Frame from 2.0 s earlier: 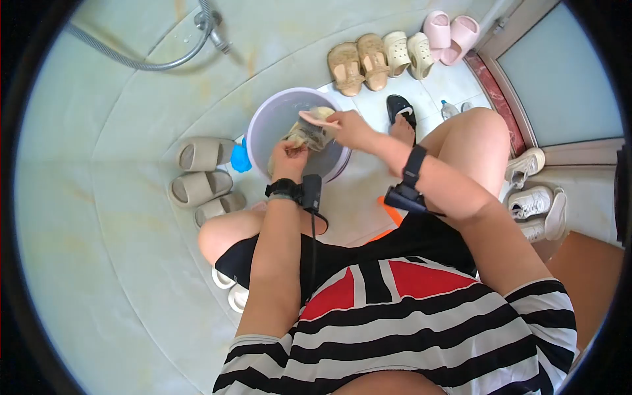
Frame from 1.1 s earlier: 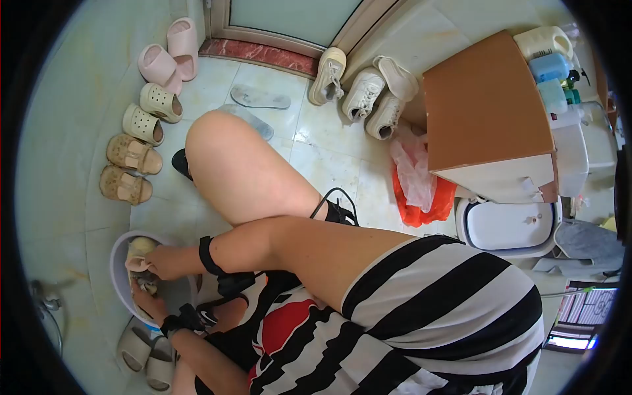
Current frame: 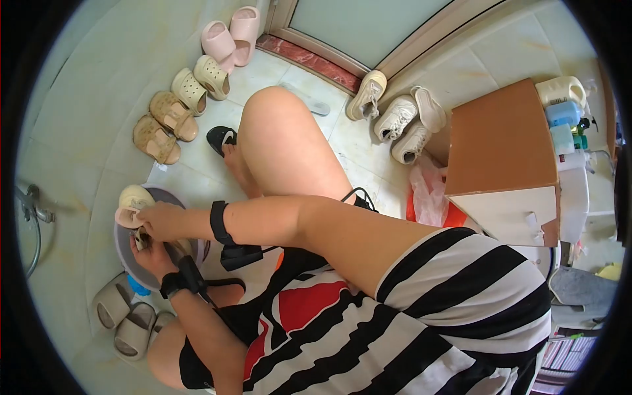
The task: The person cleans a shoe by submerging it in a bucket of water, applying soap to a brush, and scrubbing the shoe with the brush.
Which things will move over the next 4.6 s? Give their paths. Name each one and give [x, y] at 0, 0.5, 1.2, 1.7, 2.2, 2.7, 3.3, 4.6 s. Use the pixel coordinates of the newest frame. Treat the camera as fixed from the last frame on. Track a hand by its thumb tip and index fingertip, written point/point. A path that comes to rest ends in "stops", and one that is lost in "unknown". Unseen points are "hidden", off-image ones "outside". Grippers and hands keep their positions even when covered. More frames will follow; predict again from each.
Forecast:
cream lace-up sneaker: [136, 215] [144, 232] [149, 232] [150, 234] [153, 230] [150, 237] [146, 233] [153, 251]
pink scrub brush: [130, 217] [129, 227] [134, 236] [131, 235] [134, 237] [140, 237] [153, 250] [131, 231]
left hand: [152, 231]/[137, 230] [155, 236]/[145, 224] [146, 251]/[146, 233] [144, 254]/[147, 231] [149, 254]/[154, 230] [143, 259]/[146, 236] [144, 262]/[147, 238] [167, 251]/[155, 244]
right hand: [147, 225]/[144, 222] [144, 227]/[137, 220] [150, 240]/[140, 230] [151, 242]/[138, 229] [152, 241]/[140, 231] [157, 243]/[143, 231] [170, 250]/[158, 242] [145, 234]/[137, 228]

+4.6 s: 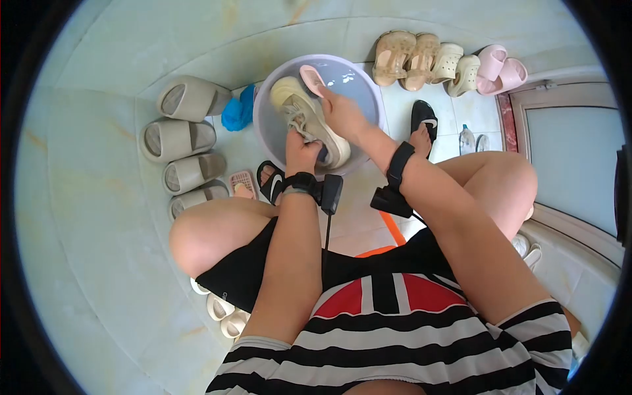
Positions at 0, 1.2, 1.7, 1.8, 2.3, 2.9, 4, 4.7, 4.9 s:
cream lace-up sneaker: [310, 120] [332, 120] [329, 118] [326, 115] [333, 119] [333, 112] [334, 105] [348, 117] [335, 133]
pink scrub brush: [316, 85] [359, 135] [358, 122] [353, 104] [346, 103] [352, 95] [361, 88] [363, 88] [342, 81]
left hand: [323, 137]/[319, 119] [336, 104]/[343, 112] [334, 110]/[341, 112] [334, 111]/[338, 113] [329, 108]/[337, 113] [343, 111]/[340, 111] [340, 99]/[344, 102] [362, 127]/[358, 126] [370, 145]/[369, 139]
right hand: [327, 103]/[323, 89] [369, 162]/[368, 140] [364, 146]/[364, 129] [358, 125]/[358, 107] [352, 124]/[351, 106] [359, 112]/[355, 99] [364, 118]/[368, 93] [374, 108]/[374, 93] [346, 115]/[354, 83]

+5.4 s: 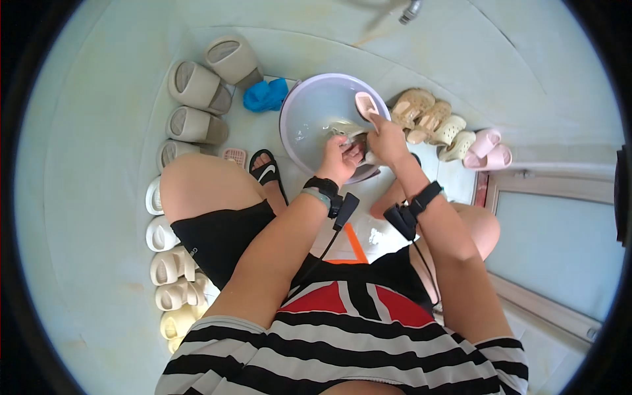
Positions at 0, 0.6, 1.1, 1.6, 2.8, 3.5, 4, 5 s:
cream lace-up sneaker: [351, 138] [329, 112] [341, 114] [359, 122] [396, 146] [366, 158] [367, 164] [363, 163]
pink scrub brush: [368, 110] [357, 132] [390, 101] [386, 81] [466, 119] [408, 139] [405, 138] [409, 123]
left hand: [345, 138]/[352, 136] [316, 120]/[330, 117] [328, 116]/[337, 115] [340, 116]/[356, 113] [390, 148]/[393, 146] [381, 169]/[381, 162] [375, 164]/[371, 165] [195, 59]/[201, 64]
right hand: [373, 134]/[368, 117] [350, 151]/[359, 131] [385, 123]/[387, 128] [366, 131]/[387, 121] [438, 146]/[446, 151] [399, 165]/[407, 168] [398, 166]/[407, 163] [402, 154]/[406, 151]

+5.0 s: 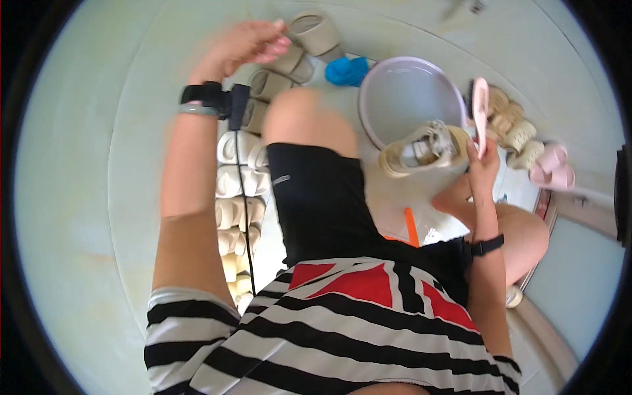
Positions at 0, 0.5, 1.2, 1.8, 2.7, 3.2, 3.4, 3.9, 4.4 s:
pink scrub brush: [480, 114] [475, 107] [470, 107] [488, 107] [474, 101] [451, 105] [450, 108] [482, 123] [456, 105]
pink soap bar: [305, 128] [298, 125] [302, 124] [308, 43] [468, 100] hidden hidden hidden [450, 105]
left hand: [281, 23]/[286, 29] [310, 133]/[300, 129] [308, 131]/[302, 131] [262, 56]/[267, 53] [435, 73]/[464, 86] [419, 72]/[438, 80] [435, 95]/[436, 86] [444, 77]/[459, 92] [424, 70]/[451, 83]
right hand: [470, 142]/[475, 141] [465, 133]/[471, 130] [463, 133]/[469, 127] [478, 137]/[482, 135] [468, 133]/[480, 117] [447, 140]/[453, 120] [445, 144]/[443, 123] [476, 145]/[469, 147] [457, 139]/[459, 118]

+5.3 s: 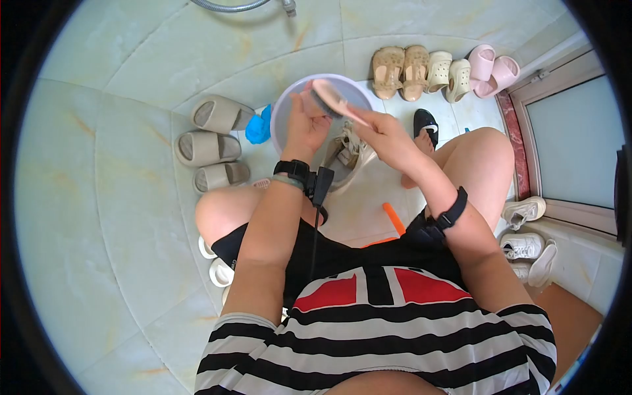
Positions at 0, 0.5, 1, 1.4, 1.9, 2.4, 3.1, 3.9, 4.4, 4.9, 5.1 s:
cream lace-up sneaker: [349, 153] [349, 153] [349, 153] [349, 153] [349, 153] [349, 153] [349, 153] [355, 146] [360, 144] [357, 131] [351, 119]
pink scrub brush: [337, 104] [325, 115] [331, 101] [315, 115] [328, 93] [354, 96] [378, 96] [387, 131] [374, 126] [362, 97] [355, 142]
pink soap bar: [312, 104] [312, 105] [312, 106] [283, 133] [253, 164] [230, 190] hidden hidden hidden hidden hidden
left hand: [289, 94]/[313, 82] [287, 96]/[316, 85] [298, 97]/[316, 93] [278, 93]/[315, 87] [250, 80]/[277, 74] [223, 181]/[232, 186] [204, 136]/[211, 136] [355, 142]/[357, 141] [346, 124]/[359, 121] [335, 113]/[346, 109] [325, 112]/[340, 104]
right hand: [358, 131]/[349, 116] [350, 143]/[341, 118] [354, 124]/[344, 107] [342, 138]/[333, 113] [363, 119]/[348, 105] [378, 113]/[371, 110] [393, 119]/[389, 105] [398, 153]/[395, 135] [384, 147]/[385, 132] [373, 131]/[374, 106] [381, 173]/[370, 153]

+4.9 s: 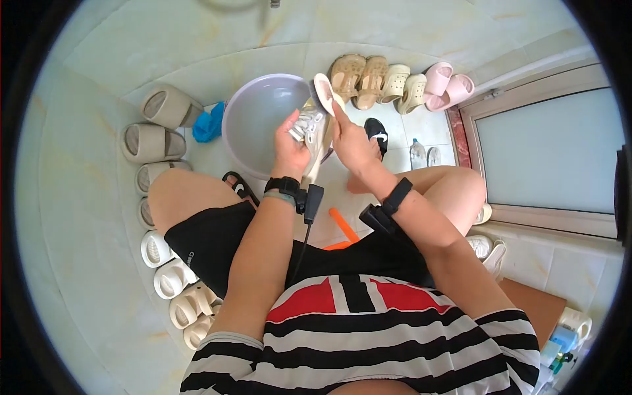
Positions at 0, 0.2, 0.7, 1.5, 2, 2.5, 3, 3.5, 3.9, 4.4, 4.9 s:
cream lace-up sneaker: [314, 131] [309, 119] [313, 126] [317, 134] [316, 135] [316, 134] [317, 132] [316, 133] [316, 133] [321, 129] [316, 134]
pink scrub brush: [326, 97] [316, 140] [330, 90] [333, 103] [331, 114] [325, 134] [323, 137] [315, 116] [325, 128] [334, 130] [344, 130]
left hand: [295, 112]/[306, 109] [286, 109]/[301, 103] [290, 113]/[311, 107] [298, 119]/[319, 116] [293, 118]/[316, 112] [293, 119]/[317, 111] [297, 120]/[322, 113] [320, 110]/[325, 107] [318, 110]/[323, 107] [327, 113]/[331, 117] [349, 121]/[340, 134]
right hand: [333, 132]/[336, 107] [341, 173]/[332, 152] [345, 133]/[344, 106] [344, 126]/[344, 109] [344, 142]/[343, 127] [341, 157]/[335, 135] [338, 165]/[333, 144] [331, 135]/[332, 122] [332, 188]/[326, 202] [334, 184]/[337, 195] [327, 189]/[335, 192]

